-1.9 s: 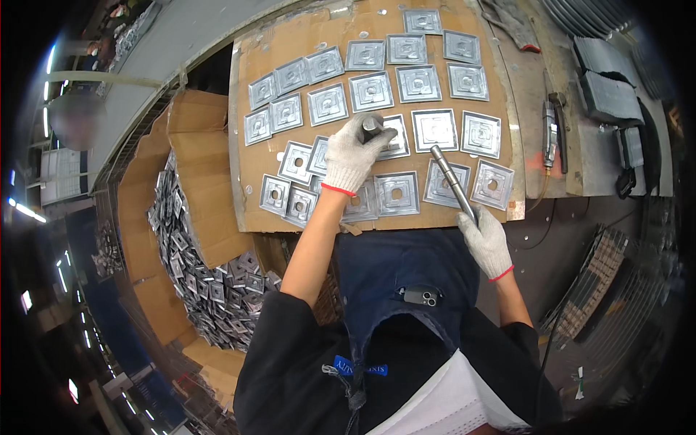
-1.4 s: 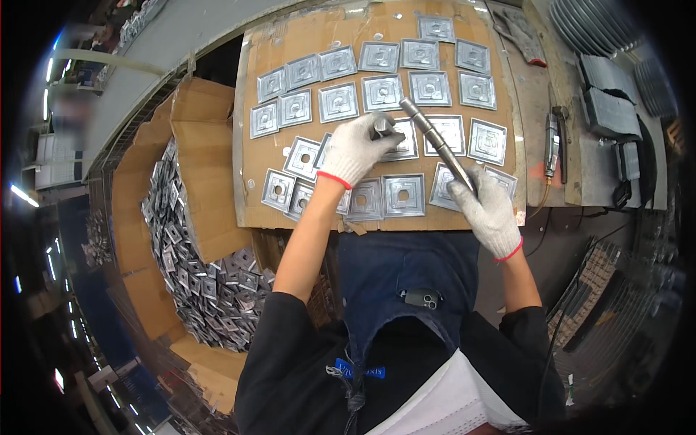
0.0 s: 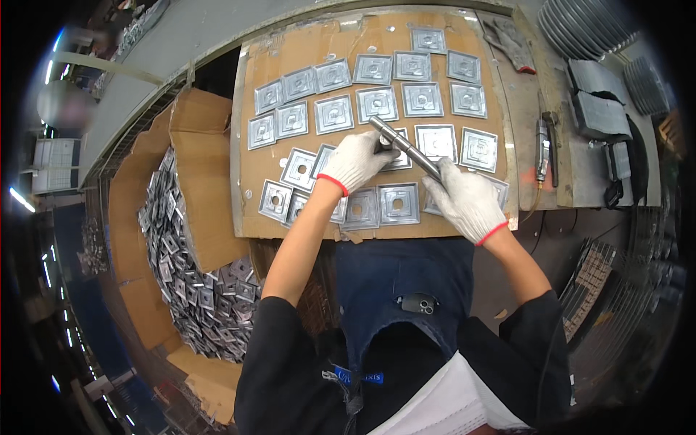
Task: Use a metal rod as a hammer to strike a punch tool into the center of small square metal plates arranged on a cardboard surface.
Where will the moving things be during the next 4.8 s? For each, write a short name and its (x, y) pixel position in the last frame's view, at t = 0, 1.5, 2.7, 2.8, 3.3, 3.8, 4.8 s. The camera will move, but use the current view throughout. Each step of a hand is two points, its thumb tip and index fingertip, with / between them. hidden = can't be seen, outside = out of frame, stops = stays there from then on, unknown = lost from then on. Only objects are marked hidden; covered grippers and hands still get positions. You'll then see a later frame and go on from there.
long steel rod: (408, 149) (476, 201) (468, 166) (470, 173) (509, 160) (485, 160) (473, 150)
short steel punch: (385, 142) (430, 127) (428, 128) (421, 126) (424, 132) (424, 135) (430, 123)
square metal plate: (391, 149) (391, 149) (391, 149) (437, 148) (441, 151) (449, 145) (449, 145)
left hand: (397, 153)/(387, 143) (442, 140)/(433, 130) (441, 146)/(438, 132) (440, 143)/(438, 129) (435, 146)/(429, 135) (435, 148)/(429, 135) (442, 143)/(437, 129)
right hand: (430, 181)/(443, 170) (477, 228)/(481, 231) (474, 198)/(484, 197) (473, 199)/(483, 201) (507, 185)/(511, 185) (490, 190)/(493, 186) (478, 183)/(488, 184)

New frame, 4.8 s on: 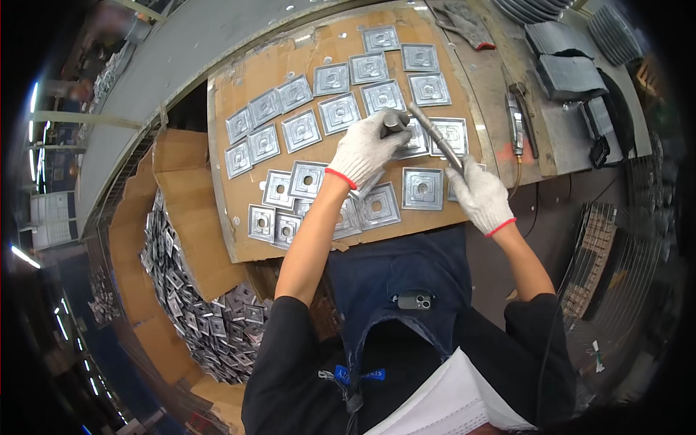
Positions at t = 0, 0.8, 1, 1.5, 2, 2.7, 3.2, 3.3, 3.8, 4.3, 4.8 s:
long steel rod: (437, 139) (438, 162) (484, 139) (485, 137) (490, 138) (488, 117) (485, 143) (491, 127) (482, 125) stops
short steel punch: (390, 123) (368, 124) (372, 107) (443, 115) (450, 126) (452, 122) (425, 99) (418, 91) (437, 133) (421, 69) (424, 72)
square metal plate: (407, 138) (386, 145) stops
left hand: (405, 139)/(399, 127) (386, 135)/(382, 124) (395, 117)/(390, 110) (455, 131)/(442, 122) (457, 141)/(451, 125) (460, 140)/(450, 126) (444, 117)/(440, 105) (438, 110)/(433, 99) (449, 134)/(429, 136) (434, 68)/(425, 71) (436, 79)/(422, 74)
right hand: (449, 171)/(461, 170) (450, 186)/(461, 184) (485, 166)/(495, 168) (487, 161)/(497, 169) (494, 156)/(499, 160) (498, 158)/(510, 158) (491, 174)/(502, 178) (494, 157)/(505, 162) (483, 149)/(494, 159) stops

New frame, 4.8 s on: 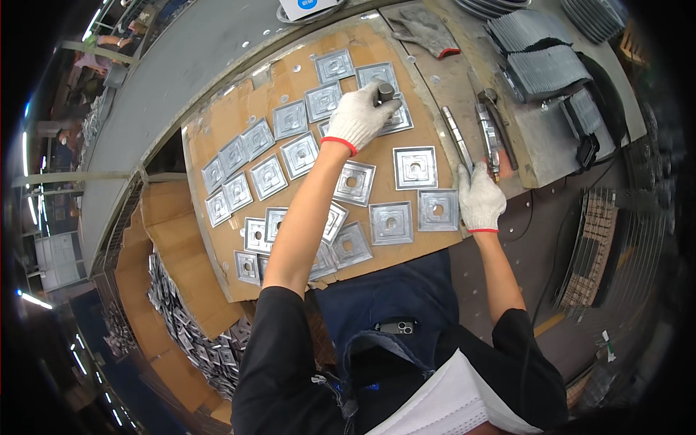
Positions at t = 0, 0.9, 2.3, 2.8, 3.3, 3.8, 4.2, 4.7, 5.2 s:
long steel rod: (458, 140) (446, 79) (448, 130) (449, 128) (425, 112) (350, 120) (400, 148) (395, 132) (441, 126)
short steel punch: (385, 95) (389, 104) (330, 105) (336, 115) (341, 118) (341, 114) (348, 112) (340, 117) (281, 138)
square metal plate: (338, 133) (338, 133) (338, 133) (338, 133) (338, 133) (338, 133) (356, 134) (350, 142) (347, 139)
left hand: (398, 102)/(385, 96) (400, 117)/(388, 110) (350, 112)/(342, 110) (351, 127)/(340, 119) (352, 128)/(341, 122) (355, 123)/(346, 117) (361, 126)/(349, 117) (358, 131)/(354, 117) (295, 142)/(292, 138)
right hand: (461, 168)/(475, 175) (450, 134)/(460, 133) (453, 154)/(466, 156) (452, 154)/(467, 157) (433, 143)/(444, 143) (372, 148)/(394, 139) (409, 165)/(424, 160) (406, 163)/(424, 161) (442, 151)/(457, 153)

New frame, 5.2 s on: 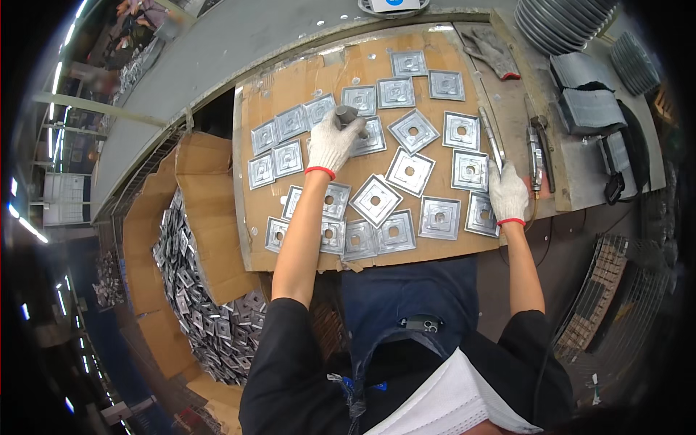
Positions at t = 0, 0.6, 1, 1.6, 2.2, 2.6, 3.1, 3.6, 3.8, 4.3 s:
long steel rod: (493, 141) (491, 143) (492, 143) (365, 91) (415, 155) (418, 141) (429, 172) (386, 157) (327, 111) (356, 136)
short steel punch: (347, 116) (354, 122) (358, 120) (358, 121) (370, 121) (352, 126) (313, 138) stops
square metal plate: (365, 136) (365, 136) (365, 136) (365, 136) (380, 136) (385, 150) stops
left hand: (361, 122)/(356, 119) (370, 128)/(361, 122) (369, 131)/(362, 126) (371, 129)/(362, 126) (379, 128)/(372, 118) (371, 137)/(365, 126) (324, 144)/(320, 140) (326, 143)/(324, 139) stops
right hand: (491, 163)/(501, 169) (491, 164)/(503, 169) (492, 163)/(504, 168) (383, 130)/(399, 130) (425, 176)/(441, 180) (428, 166)/(443, 169) (438, 192)/(451, 195) (401, 178)/(418, 178) (348, 152)/(364, 147) (370, 169)/(391, 170)

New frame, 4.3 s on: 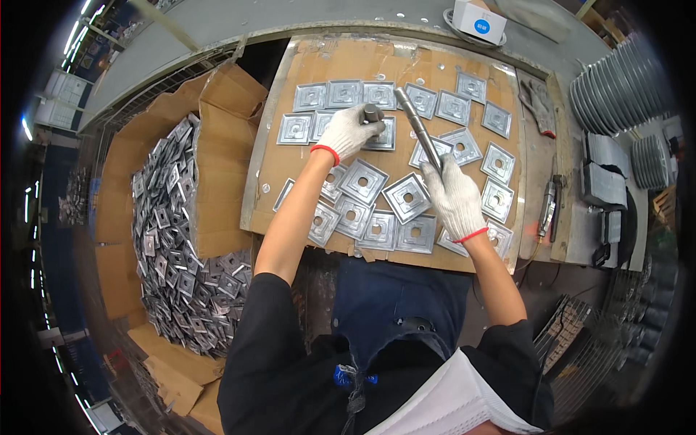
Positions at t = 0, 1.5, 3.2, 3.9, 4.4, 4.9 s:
long steel rod: (420, 132) (435, 161) (435, 179) (437, 135) (418, 142) (397, 140)
short steel punch: (371, 114) (391, 122) (317, 115) (321, 118) (321, 117) (352, 120)
square metal plate: (377, 133) (377, 133) (377, 133) (377, 133) (395, 144) (396, 149)
left hand: (385, 126)/(380, 122) (400, 136)/(393, 130) (333, 120)/(330, 116) (334, 124)/(329, 122) (335, 123)/(332, 122) (362, 121)/(359, 117)
right hand: (424, 167)/(437, 174) (445, 187)/(451, 191) (441, 201)/(450, 204) (443, 140)/(452, 143) (424, 143)/(437, 140) (406, 144)/(414, 141)

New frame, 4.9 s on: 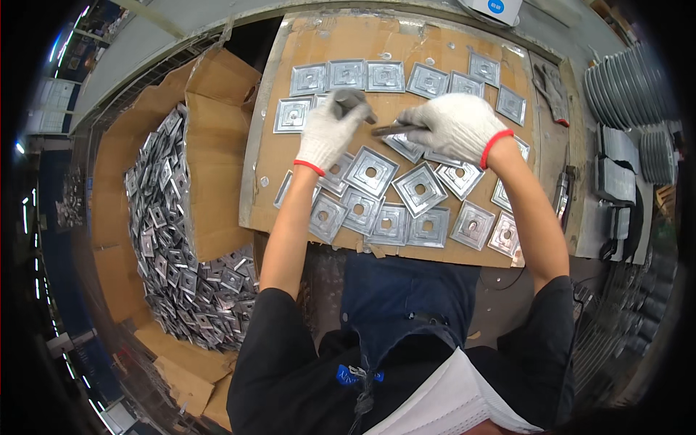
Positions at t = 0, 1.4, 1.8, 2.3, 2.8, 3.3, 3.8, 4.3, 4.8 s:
long steel rod: (405, 128) (454, 130) (419, 115) (433, 155) (435, 136) (441, 196) (426, 189) (417, 182) (381, 118)
short steel punch: (352, 105) (388, 106) (393, 106) (388, 109) (373, 96) (312, 94) (321, 87) (329, 95) (327, 97)
square metal plate: (405, 140) (396, 125) (396, 125) (398, 131) (400, 147) stops
left hand: (364, 107)/(360, 102) (393, 118)/(385, 106) (397, 123)/(389, 111) (396, 123)/(392, 111) (389, 111)/(388, 96) (323, 102)/(319, 93) (330, 100)/(326, 90) (339, 106)/(336, 101) (339, 109)/(334, 100)
right hand: (416, 133)/(424, 129) (469, 160)/(482, 163) (424, 154)/(440, 152) (438, 186)/(453, 183) (443, 176)/(456, 181) (451, 222)/(459, 221) (437, 217)/(444, 215) (434, 213)/(433, 219) (402, 158)/(412, 155)

